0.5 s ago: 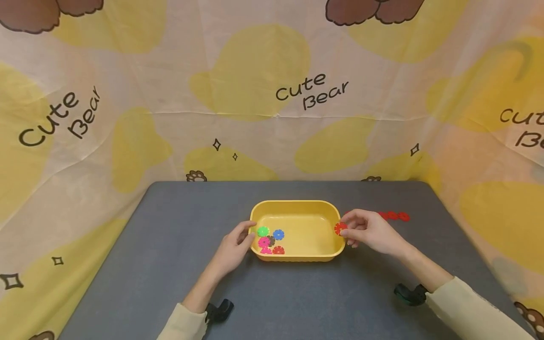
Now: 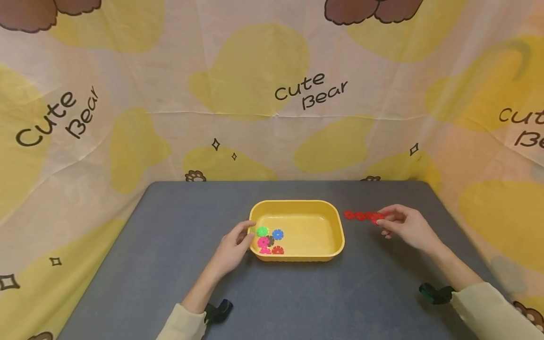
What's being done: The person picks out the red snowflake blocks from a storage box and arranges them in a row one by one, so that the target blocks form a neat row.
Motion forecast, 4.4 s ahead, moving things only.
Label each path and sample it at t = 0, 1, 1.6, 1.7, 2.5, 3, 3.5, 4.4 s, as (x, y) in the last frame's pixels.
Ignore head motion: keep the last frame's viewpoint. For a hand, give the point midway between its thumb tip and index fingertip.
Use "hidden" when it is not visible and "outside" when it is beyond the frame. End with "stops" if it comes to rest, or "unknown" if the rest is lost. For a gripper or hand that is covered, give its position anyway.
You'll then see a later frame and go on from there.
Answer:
red snowflake block: (377, 219) (413, 214) stops
right hand: (375, 220) (411, 213) (412, 213) (413, 213) (394, 207) (357, 208) (317, 217) (273, 242)

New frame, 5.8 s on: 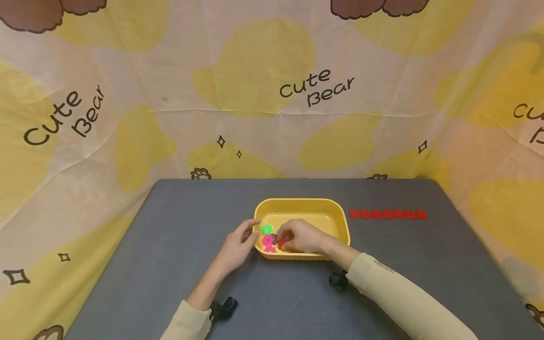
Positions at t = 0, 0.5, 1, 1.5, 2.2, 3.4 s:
red snowflake block: (281, 243) (288, 234) (303, 227) (333, 221) (379, 214) (436, 210)
right hand: (276, 246) (283, 236) (298, 229) (328, 222) (377, 213) (434, 207)

